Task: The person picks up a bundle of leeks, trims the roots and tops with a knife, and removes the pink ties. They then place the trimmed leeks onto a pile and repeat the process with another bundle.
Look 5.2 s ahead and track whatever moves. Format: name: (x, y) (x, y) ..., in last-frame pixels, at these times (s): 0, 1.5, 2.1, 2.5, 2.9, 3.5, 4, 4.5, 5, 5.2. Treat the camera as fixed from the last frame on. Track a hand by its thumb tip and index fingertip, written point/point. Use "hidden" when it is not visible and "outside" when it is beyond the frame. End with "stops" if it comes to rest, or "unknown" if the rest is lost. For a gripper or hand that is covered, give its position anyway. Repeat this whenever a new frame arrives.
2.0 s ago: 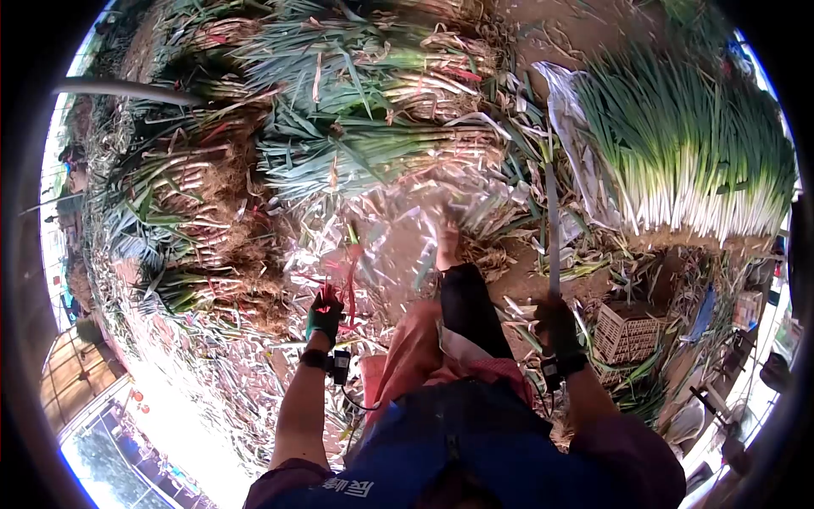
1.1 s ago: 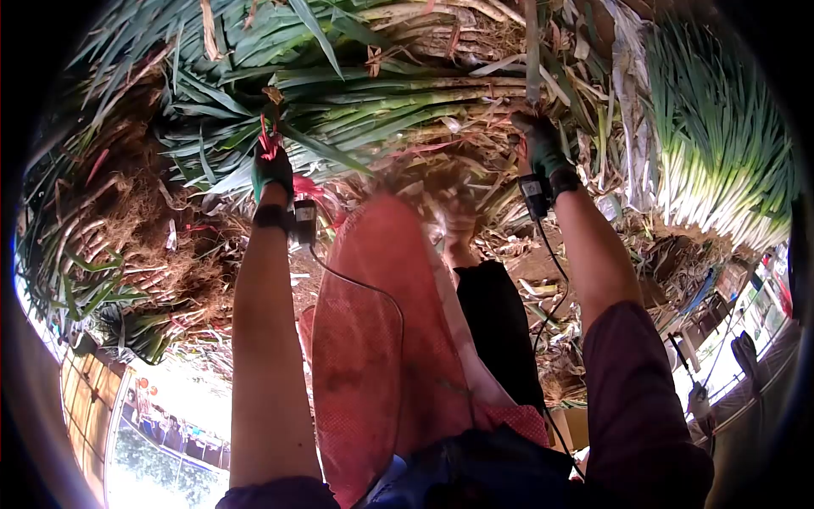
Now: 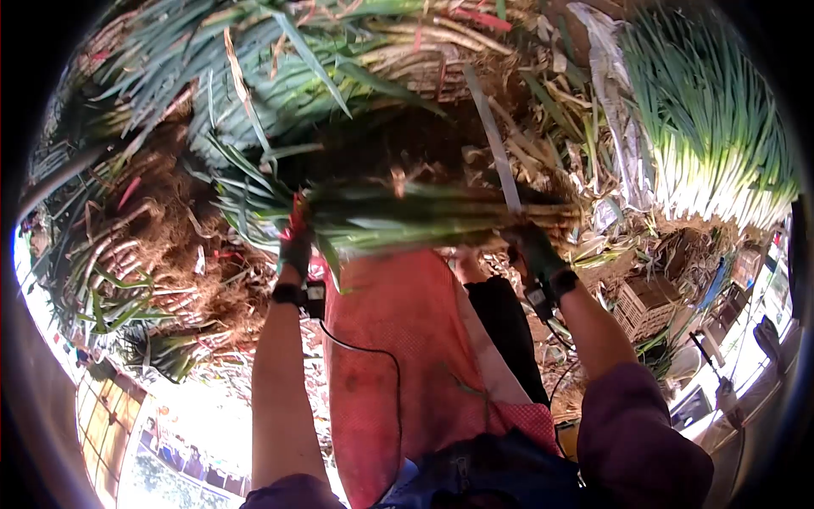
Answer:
long knife: (496, 153) (590, 439) (604, 453) (623, 425) (612, 403) (589, 428) (601, 411) (586, 433) (601, 430) (605, 428)
bunch of pink ties: (295, 223) (638, 426) (679, 432) (680, 399) (655, 373) (628, 383) (629, 359) (629, 361) (677, 356) (672, 368)
bundle of leeks: (401, 214) (587, 416) (641, 410) (653, 379) (638, 367) stops
left hand: (304, 233)/(307, 217) (632, 422)/(629, 429) (676, 434)/(672, 430) (679, 400)/(678, 397) (650, 379)/(649, 374) (622, 392)/(621, 385) (608, 375)/(610, 368) (613, 380)/(616, 370) (677, 359)/(679, 351) (672, 370)/(673, 366)
right hand: (505, 232)/(509, 241) (553, 464)/(556, 466) (587, 463)/(590, 463) (617, 426)/(618, 425) (603, 414)/(599, 413) (583, 445)/(578, 447) (594, 425)/(588, 426) (578, 454)/(575, 455) (593, 449)/(589, 450) (599, 445)/(595, 447)

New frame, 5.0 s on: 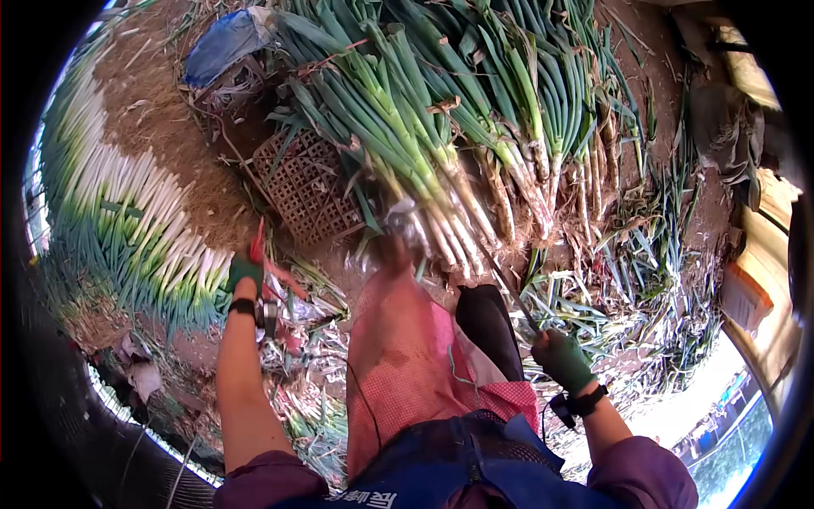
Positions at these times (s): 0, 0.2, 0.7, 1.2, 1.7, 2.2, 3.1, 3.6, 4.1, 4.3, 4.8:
long knife: (511, 290) (533, 240) (431, 112) (391, 97) (445, 206) (320, 265) (321, 441) (313, 433) (297, 428) (275, 436) (258, 431)
bunch of pink ties: (262, 252) (294, 117) (339, 59) (345, 78) (291, 211) (258, 411) (398, 476) (349, 492) (321, 480) (307, 471) (300, 444)
left hand: (262, 252)/(256, 247) (295, 112)/(293, 110) (340, 68)/(335, 65) (337, 85)/(336, 88) (305, 218)/(308, 218) (234, 398)/(242, 395) (390, 478)/(391, 474) (345, 492)/(346, 488) (319, 480)/(320, 477) (305, 471)/(305, 468) (299, 443)/(301, 440)
right hand: (542, 336)/(545, 341) (544, 314)/(550, 318) (462, 161)/(476, 167) (411, 150)/(412, 153) (465, 300)/(472, 305) (396, 346)/(403, 346) (358, 458)/(361, 459) (338, 450)/(340, 446) (314, 441)/(316, 440) (294, 446)/(295, 446) (273, 437)/(274, 435)

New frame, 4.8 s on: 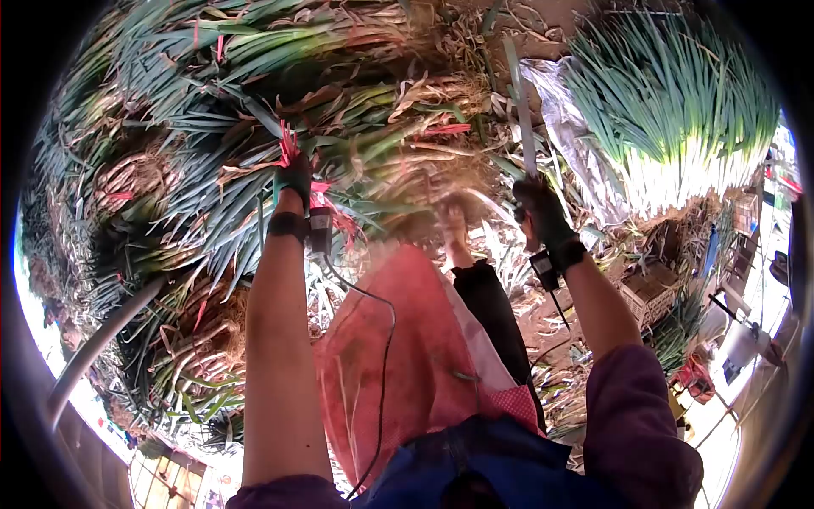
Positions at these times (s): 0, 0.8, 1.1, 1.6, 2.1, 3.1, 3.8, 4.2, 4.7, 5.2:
long knife: (524, 121) (439, 63) (433, 77) (498, 212) (619, 377) (605, 453) (664, 399) (661, 358) (656, 352) (631, 401)
bunch of pink ties: (293, 150) (297, 160) (304, 168) (292, 227) (450, 334) (639, 413) (705, 383) (697, 332) (674, 325) (638, 341)
bundle of leeks with dry leaves: (350, 137) (339, 144) (356, 146) (399, 247) (520, 366) (609, 424) (680, 377) (681, 331) (674, 323) (672, 324)
left hand: (302, 153)/(306, 154) (313, 153)/(305, 164) (319, 180)/(317, 189) (305, 237)/(310, 246) (462, 345)/(458, 350) (630, 419)/(629, 410) (699, 387)/(695, 384) (696, 334)/(695, 331) (674, 329)/(671, 324) (638, 347)/(635, 340)
right hand: (517, 187)/(518, 190) (428, 94)/(422, 93) (448, 138)/(448, 143) (510, 331)/(511, 327) (572, 435)/(564, 439) (587, 472)/(579, 472) (649, 417)/(650, 413) (650, 366)/(651, 362) (645, 371)/(646, 366) (631, 411)/(627, 412)

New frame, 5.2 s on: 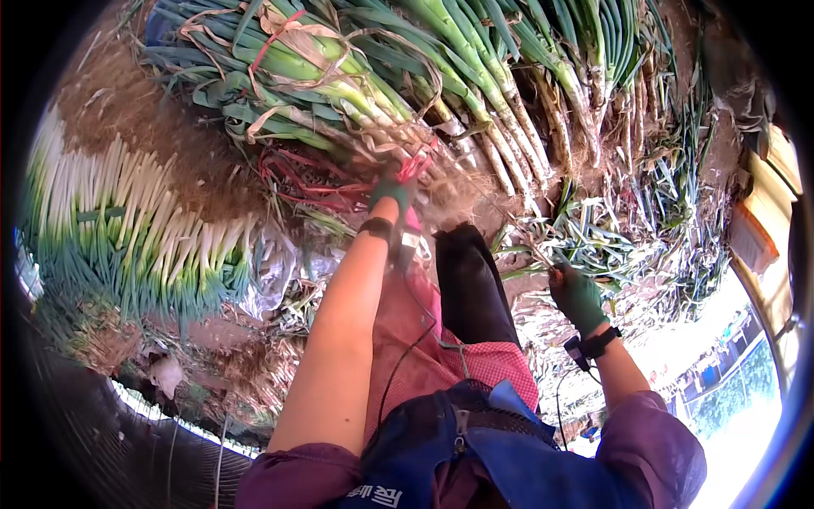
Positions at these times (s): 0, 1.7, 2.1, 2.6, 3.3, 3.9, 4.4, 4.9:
long knife: (534, 248) (401, 135) (343, 70) (363, 75) (400, 71) (397, 107) (364, 237) hidden
bunch of pink ties: (401, 174) (197, 205) (256, 83) (252, 78) (264, 80) (218, 99) (58, 226) (137, 325)
bundle of leeks with dry leaves: (318, 76) (318, 76) (318, 76) (318, 76) (335, 76) (330, 85) (311, 82) (311, 82)
left hand: (411, 180)/(403, 176) (201, 196)/(199, 191) (263, 81)/(258, 76) (258, 76)/(255, 80) (291, 87)/(290, 72) (247, 115)/(246, 98) unknown
right hand: (554, 272)/(557, 270) (449, 205)/(458, 188) (379, 110)/(394, 113) (381, 172)/(386, 176) (404, 148)/(405, 135) (414, 163)/(424, 158) (382, 263)/(395, 256) (379, 236)/(397, 228)

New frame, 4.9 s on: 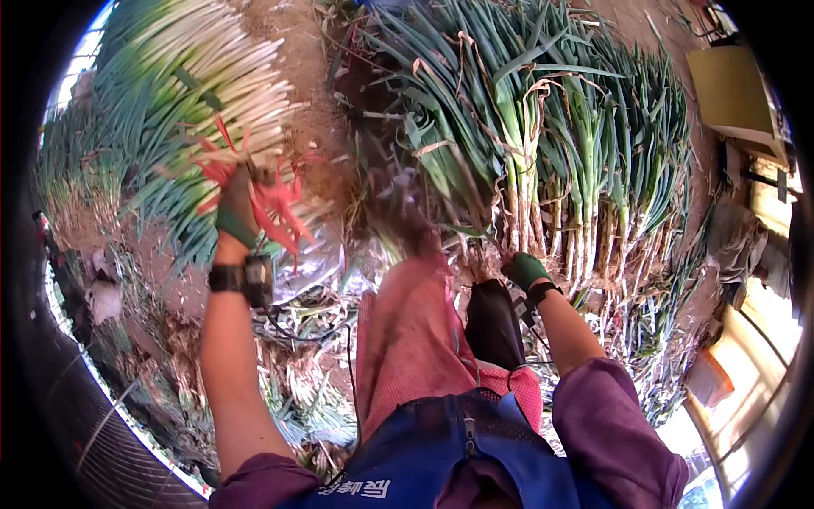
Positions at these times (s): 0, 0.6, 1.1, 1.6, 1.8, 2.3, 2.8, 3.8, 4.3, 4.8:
long knife: hidden hidden (452, 321) (309, 401) (289, 407) (264, 418) (266, 405) (273, 391) (285, 412) (277, 433)
bunch of pink ties: (261, 191) (375, 381) (366, 426) (364, 467) (353, 476) (338, 470) (323, 454) (322, 431) (331, 450) (323, 462)
bundle of thick leeks: hidden hidden (325, 406) (325, 406) (325, 406) (325, 406) (325, 406) (318, 408) (324, 422) (319, 440)
left hand: (245, 167)/(261, 171) (382, 377)/(390, 388) (373, 426)/(382, 427) (363, 469)/(371, 466) (353, 478)/(360, 479) (339, 476)/(344, 476) (322, 456)/(326, 455) (318, 427)/(321, 426) (330, 449)/(333, 448) (327, 465)/(328, 463)
right hand: (505, 263)/(513, 264) (534, 288)/(535, 287) (494, 350)/(500, 350) (338, 416)/(338, 416) (311, 419)/(313, 418) (282, 426)/(282, 424) (287, 412)/(287, 409) (287, 394)/(288, 392) (303, 424)/(304, 422) (302, 453)/(304, 451)

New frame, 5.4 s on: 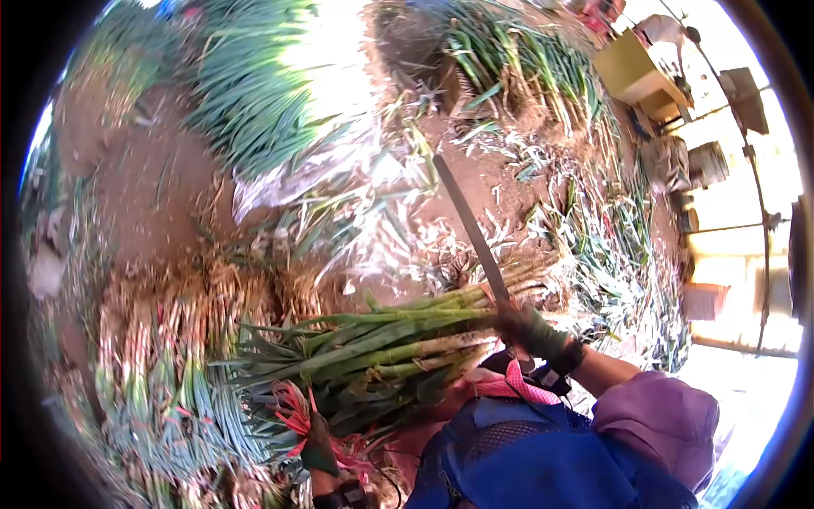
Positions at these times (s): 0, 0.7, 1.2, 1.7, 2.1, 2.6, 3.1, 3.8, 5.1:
long knife: (473, 232) (634, 211) (652, 189) (665, 172) (662, 152) (657, 118) (621, 87) (606, 93) (593, 67)
bunch of pink ties: (303, 417) (550, 206) (551, 120) (585, 73) (612, 68) (613, 44) (596, 38) (576, 60) (575, 59)
bundle of thick leeks: (388, 356) (569, 229) (582, 167) (604, 119) (622, 106) (619, 72) (599, 62) (584, 78) (579, 69)
left hand: (315, 415)/(326, 430) (558, 213)/(557, 226) (559, 126)/(557, 137) (592, 80)/(587, 85) (614, 68)/(614, 79) (614, 42)/(609, 48) (598, 42)/(593, 44) (578, 62)/(574, 61) (572, 58)/(572, 60)
right hand: (501, 333)/(498, 329) (634, 289)/(637, 282) (649, 235)/(651, 229) (659, 194)/(662, 191) (664, 171)/(665, 168) (653, 126)/(654, 125) (616, 97)/(615, 92) (606, 97)/(604, 101) (598, 72)/(598, 77)

